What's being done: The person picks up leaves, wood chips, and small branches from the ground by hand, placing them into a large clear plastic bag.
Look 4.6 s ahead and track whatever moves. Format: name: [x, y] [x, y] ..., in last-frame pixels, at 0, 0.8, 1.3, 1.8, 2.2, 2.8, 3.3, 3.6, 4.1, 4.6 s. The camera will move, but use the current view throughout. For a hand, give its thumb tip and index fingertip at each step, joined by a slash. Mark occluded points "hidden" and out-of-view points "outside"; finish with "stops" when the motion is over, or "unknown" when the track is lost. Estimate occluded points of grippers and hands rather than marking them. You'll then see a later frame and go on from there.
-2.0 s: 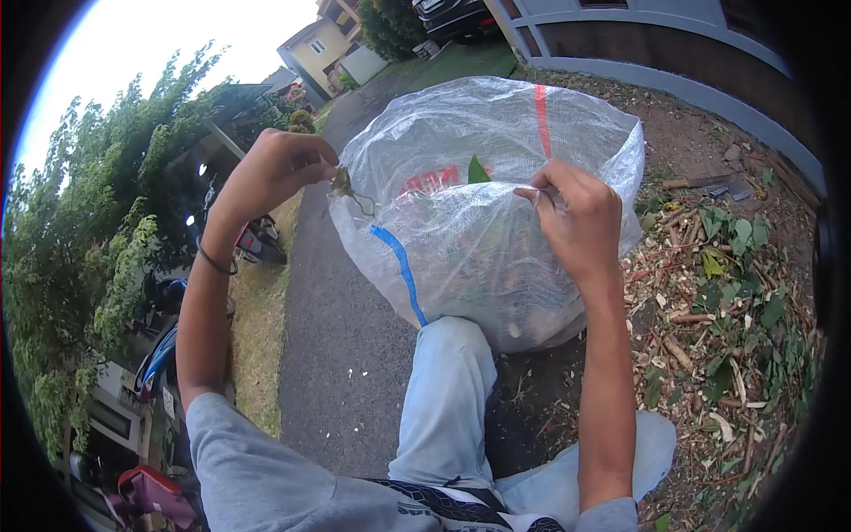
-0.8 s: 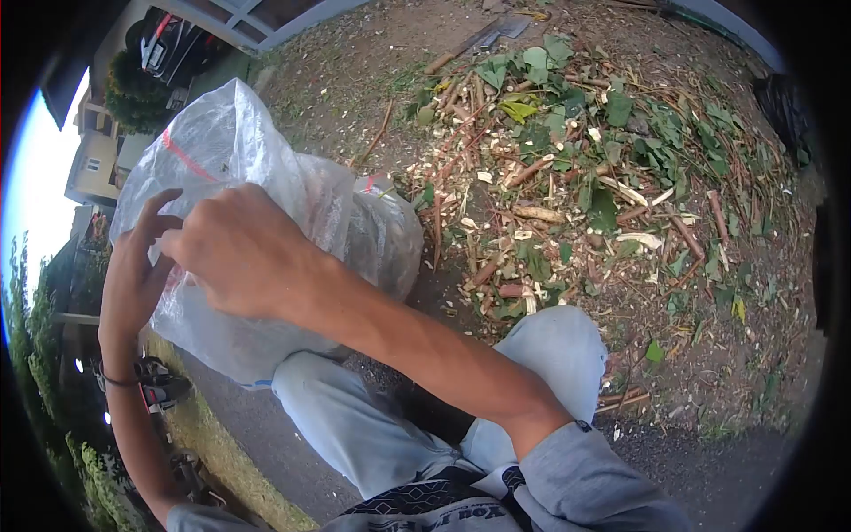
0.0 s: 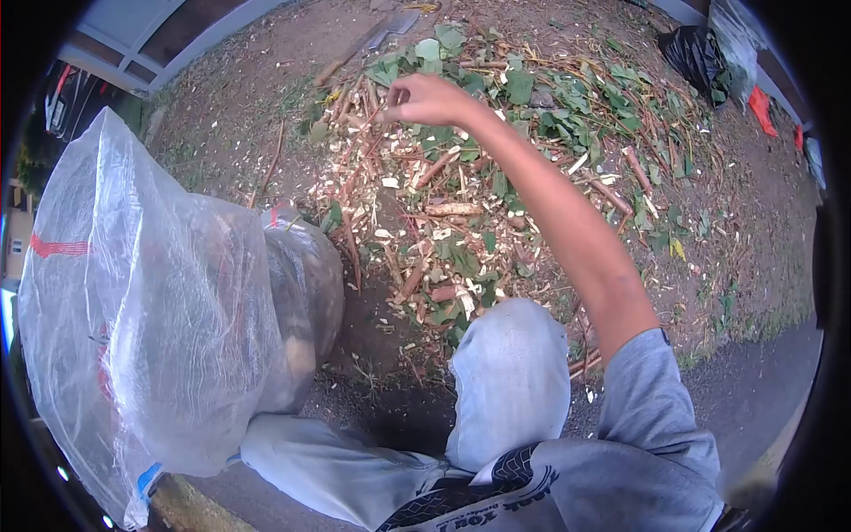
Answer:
large clear plastic bag: [153, 313] [208, 339] stops
bunch of cut sticks and wood chips: [445, 282] [428, 303] [432, 313] [452, 295] [461, 297] [439, 307] [445, 307] [455, 317] [461, 313] [463, 312]
left hand: outside/[135, 530] [255, 487]/[247, 485] [400, 293]/[389, 288] [449, 288]/[425, 270] [455, 291]/[439, 272] [411, 269]/[417, 256] [458, 317]/[438, 296] [449, 323]/[435, 303] [474, 331]/[447, 305] [436, 293]/[406, 277]
right hand: [380, 124]/[391, 108] [446, 319]/[427, 295] [488, 254]/[506, 215] [484, 271]/[500, 244] [483, 288]/[496, 264] [431, 278]/[416, 241] [451, 283]/[441, 258] [445, 309]/[428, 276] [488, 329]/[450, 291] [483, 330]/[511, 282]

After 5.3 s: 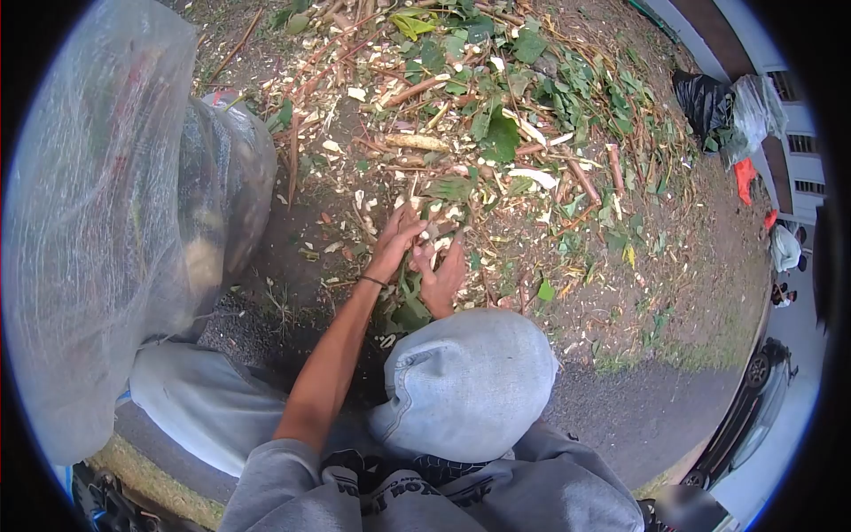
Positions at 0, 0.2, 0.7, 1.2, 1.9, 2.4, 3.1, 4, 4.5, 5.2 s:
large clear plastic bag: [100, 233] [100, 233] [100, 233] [100, 233] [100, 233] [100, 233] [113, 245] [111, 248] [69, 225] [68, 225]
bunch of cut sticks and wood chips: [428, 239] [416, 234] [478, 108] hidden hidden hidden [42, 321] [51, 312] [26, 229] [26, 229]
left hand: [421, 222]/[411, 205] [416, 229]/[415, 225] [489, 154]/[454, 120] unknown
right hand: [418, 248]/[459, 230] [411, 244]/[441, 224] [479, 183]/[508, 140] unknown

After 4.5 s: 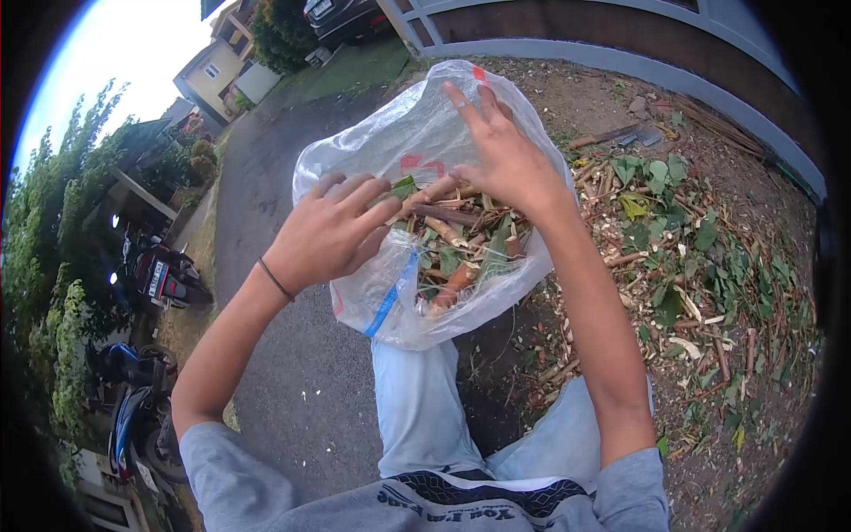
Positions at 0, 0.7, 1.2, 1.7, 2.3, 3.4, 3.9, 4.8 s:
large clear plastic bag: [428, 213] [414, 212] [427, 219] [448, 226] stops
left hand: [372, 222]/[382, 190] [257, 197]/[254, 188] [222, 253]/[214, 247] [300, 348]/[265, 356] [432, 391]/[431, 388] [434, 394]/[435, 389] [460, 375]/[458, 364] unknown
right hand: [459, 169]/[451, 90] [452, 155]/[476, 101] [692, 107]/[686, 90] [543, 392]/[542, 364] [559, 409]/[547, 395] [649, 334]/[641, 309] [680, 427]/[701, 427] unknown

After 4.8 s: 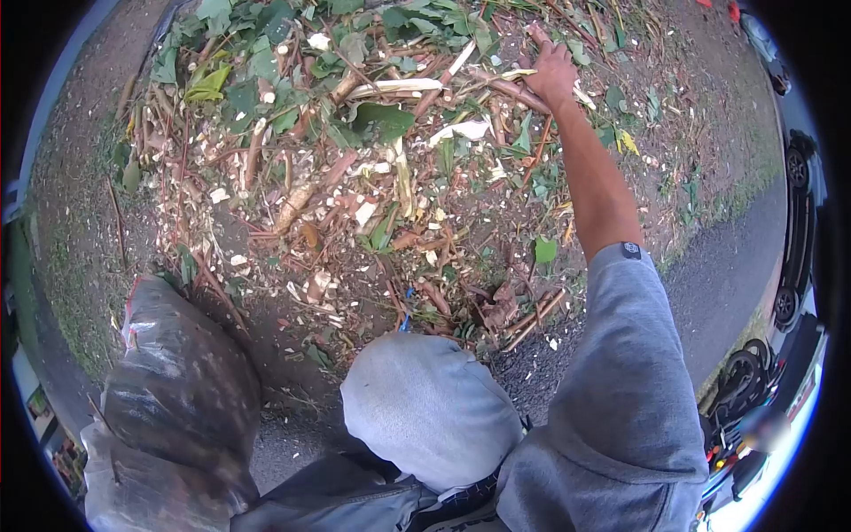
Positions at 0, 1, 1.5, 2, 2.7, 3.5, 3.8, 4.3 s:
bundle of green leaves and branches: hidden [302, 107] [293, 111] [291, 126] [277, 101] [284, 95] [310, 91] [324, 82]

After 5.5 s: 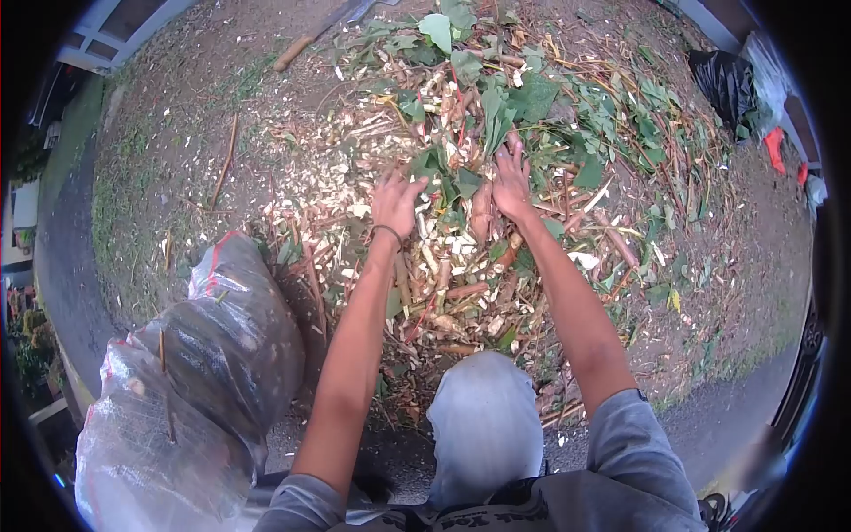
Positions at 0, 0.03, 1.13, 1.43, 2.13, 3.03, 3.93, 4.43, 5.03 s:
large clear plastic bag: [160, 452] [160, 452] [160, 452] [160, 452] [160, 452] [160, 452] [178, 452] [137, 413] [158, 361]
bundle of green leaves and branches: [459, 193] [462, 191] [459, 215] [444, 268] [470, 328] [547, 295] [635, 75] hidden hidden
left hand: [422, 181]/[420, 181] [428, 185]/[422, 182] [445, 234]/[430, 212] [430, 280]/[431, 271] [463, 361]/[452, 317] [364, 449]/[357, 386] outside unknown
right hand: [498, 173]/[499, 144] [501, 172]/[501, 145] [480, 193]/[502, 187] [461, 245]/[484, 231] [471, 370]/[468, 341] [596, 329]/[594, 298] [726, 210]/[715, 159] unknown

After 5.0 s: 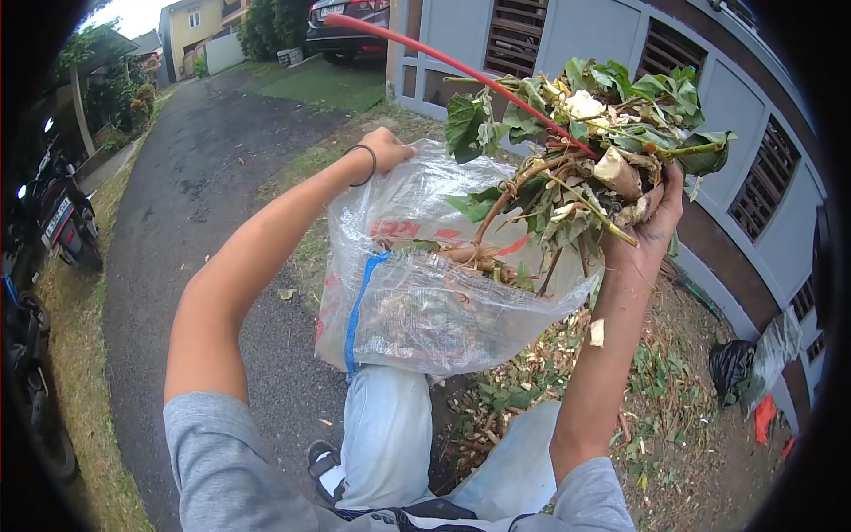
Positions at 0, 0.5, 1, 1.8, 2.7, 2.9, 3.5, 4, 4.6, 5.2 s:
large clear plastic bag: [439, 273] [410, 279] [417, 290] [414, 295] [401, 286] [403, 294] [403, 294] [409, 295] [421, 293] [428, 282]
bundle of green leaves and branches: [592, 153] [516, 205] [450, 218] [394, 230] [410, 228] [415, 229] [418, 231] [411, 233] [420, 234] [433, 236]
left hand: [417, 151]/[403, 162] [407, 142]/[405, 155] [401, 131]/[400, 144] [368, 128]/[363, 133] [344, 152]/[356, 126] [323, 230]/[340, 202] [306, 225]/[328, 211] [316, 257]/[316, 237] [324, 254]/[305, 248] [364, 255]/[351, 244]
right hand: [671, 154]/[649, 133] [527, 195]/[537, 184] [426, 245]/[446, 201] [414, 256]/[383, 198] [409, 255]/[389, 214] [423, 256]/[401, 211] [427, 253]/[409, 211] [432, 254]/[414, 214] [411, 260]/[399, 223] [465, 280]/[445, 236]

